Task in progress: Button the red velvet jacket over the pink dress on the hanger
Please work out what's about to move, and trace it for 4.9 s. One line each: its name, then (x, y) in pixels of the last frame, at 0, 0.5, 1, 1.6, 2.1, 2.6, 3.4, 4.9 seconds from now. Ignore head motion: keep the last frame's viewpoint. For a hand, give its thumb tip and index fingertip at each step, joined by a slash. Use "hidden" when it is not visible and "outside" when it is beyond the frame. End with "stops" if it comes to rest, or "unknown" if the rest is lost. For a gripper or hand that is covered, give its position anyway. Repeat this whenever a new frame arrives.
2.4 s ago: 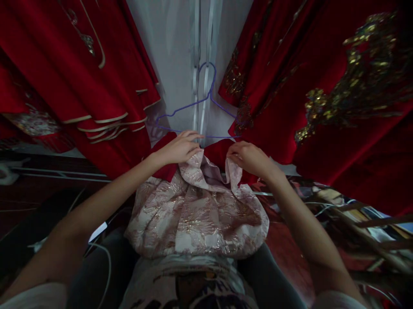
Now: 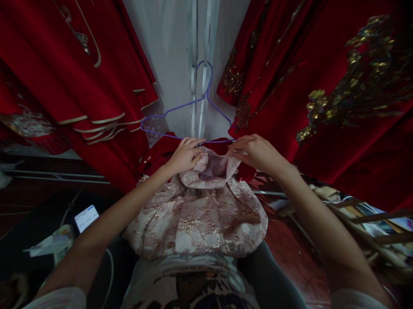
pink brocade dress: (199, 209) (198, 208) (197, 208) (196, 209) (196, 204) (198, 201) (199, 200) (199, 209)
red velvet jacket: (163, 153) (163, 153) (163, 153) (163, 153) (163, 153) (163, 153) (163, 153) (191, 143)
left hand: (203, 155)/(204, 156) (203, 155)/(204, 155) (203, 155)/(204, 156) (207, 155)/(208, 156) (181, 128)/(182, 131) (149, 132)/(153, 136) (155, 119)/(163, 124) (203, 115)/(197, 123)
right hand: (233, 153)/(229, 153) (263, 138)/(262, 138) (261, 132)/(258, 132) (251, 124)/(252, 125) (243, 119)/(240, 120) (244, 120)/(242, 120) (243, 119)/(241, 121) (241, 120)/(241, 123)

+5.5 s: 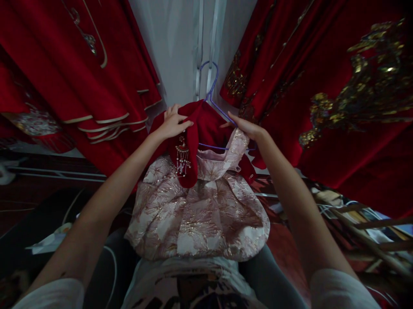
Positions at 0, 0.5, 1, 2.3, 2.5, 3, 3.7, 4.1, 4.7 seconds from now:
pink brocade dress: (199, 210) (198, 220) stops
red velvet jacket: (197, 135) (206, 132) (209, 135) (206, 144) (205, 143) (204, 141) (203, 138) (202, 139) (204, 143)
left hand: (192, 124)/(188, 127) (189, 123)/(186, 126) (194, 128)/(190, 131) (202, 156)/(199, 151) (203, 155)/(203, 151) (208, 152)/(208, 151) (212, 150)/(214, 152) (209, 148)/(213, 150) (203, 154)/(206, 153)
right hand: (227, 114)/(225, 124) (269, 123)/(268, 117) (234, 133)/(236, 131) (208, 160)/(210, 151) (210, 153)/(210, 148) (213, 150)/(210, 146) (213, 148)/(209, 138) (216, 168)/(218, 139) (239, 163)/(234, 158)

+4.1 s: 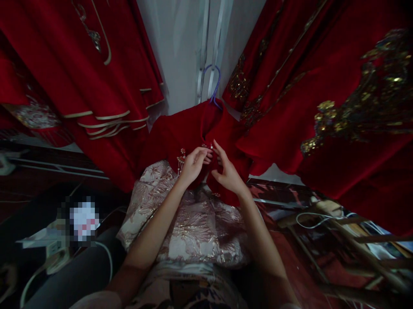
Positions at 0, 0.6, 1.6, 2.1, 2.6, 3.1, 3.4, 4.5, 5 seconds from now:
left hand: (207, 150)/(211, 152) (201, 155)/(204, 155) (185, 156)/(184, 154) (184, 154)/(185, 154) (187, 157)/(186, 153) (185, 164)/(186, 162) (186, 181)/(195, 176) (190, 176)/(191, 175) (191, 178)/(189, 178)
right hand: (214, 170)/(216, 141) (237, 167)/(232, 162) (224, 177)/(222, 163) (191, 159)/(191, 155) (190, 154)/(190, 152) (202, 165)/(199, 162) (207, 172)/(206, 171) (197, 176)/(199, 174) (194, 175)/(195, 174)

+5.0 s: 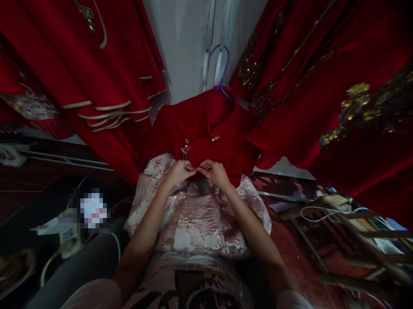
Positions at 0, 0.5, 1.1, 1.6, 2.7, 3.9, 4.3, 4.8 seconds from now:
left hand: (196, 172)/(194, 171) (194, 170)/(195, 171) (198, 174)/(194, 170) (199, 172)/(195, 171) (203, 171)/(195, 170) (194, 155)/(193, 154) (196, 150)/(196, 148) (204, 147)/(204, 148)
right hand: (199, 169)/(200, 167) (200, 168)/(201, 167) (214, 160)/(214, 157) (204, 170)/(203, 169) (202, 170)/(203, 169) (210, 174)/(210, 173) (217, 175)/(217, 174) (223, 180)/(222, 178)

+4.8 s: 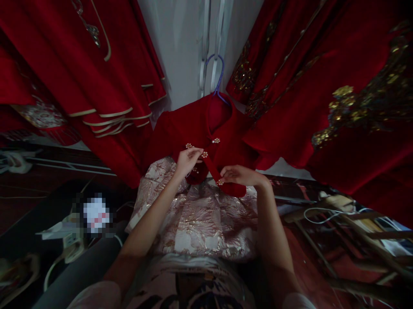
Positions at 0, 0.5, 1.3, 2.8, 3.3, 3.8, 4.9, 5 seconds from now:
pink brocade dress: (197, 219) (197, 219) (197, 219) (197, 219) (199, 206) stops
red velvet jacket: (204, 141) (211, 146) (214, 145) (206, 144) (207, 121) (201, 133) (169, 164) (163, 150)
left hand: (202, 150)/(203, 151) (215, 140)/(214, 138) (213, 139)/(215, 139) (195, 135)/(191, 138) (178, 116)/(178, 116) (169, 120)/(171, 124) (168, 137)/(164, 143) (182, 142)/(179, 147)
right hand: (221, 181)/(221, 179) (233, 178)/(228, 173) (230, 178)/(226, 173) (202, 125)/(222, 121) (240, 118)/(245, 125) (248, 126)/(252, 134) (253, 152)/(249, 153) (242, 154)/(238, 156)

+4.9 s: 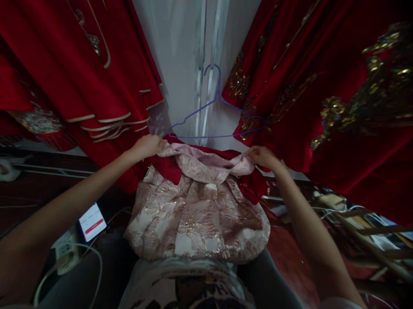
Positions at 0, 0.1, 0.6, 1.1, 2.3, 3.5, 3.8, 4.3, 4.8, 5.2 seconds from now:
red velvet jacket: (169, 167) (164, 154) (164, 154) (164, 154) (164, 154) (165, 159) (171, 147) (191, 141) (197, 137) (204, 133)
left hand: (168, 141)/(164, 147) (182, 146)/(179, 150) (205, 152)/(204, 153) (200, 154)/(200, 156) (153, 134)/(156, 140) (160, 120)/(158, 124) (175, 104)/(176, 110) (198, 119)/(195, 122) stops
right hand: (250, 154)/(246, 155) (239, 157)/(236, 159) (252, 137)/(250, 138) (269, 137)/(266, 137) (252, 118)/(249, 118) (250, 121)/(248, 122) (249, 122)/(247, 123) (236, 111)/(232, 124) (230, 117)/(234, 123) (254, 123)/(254, 116)

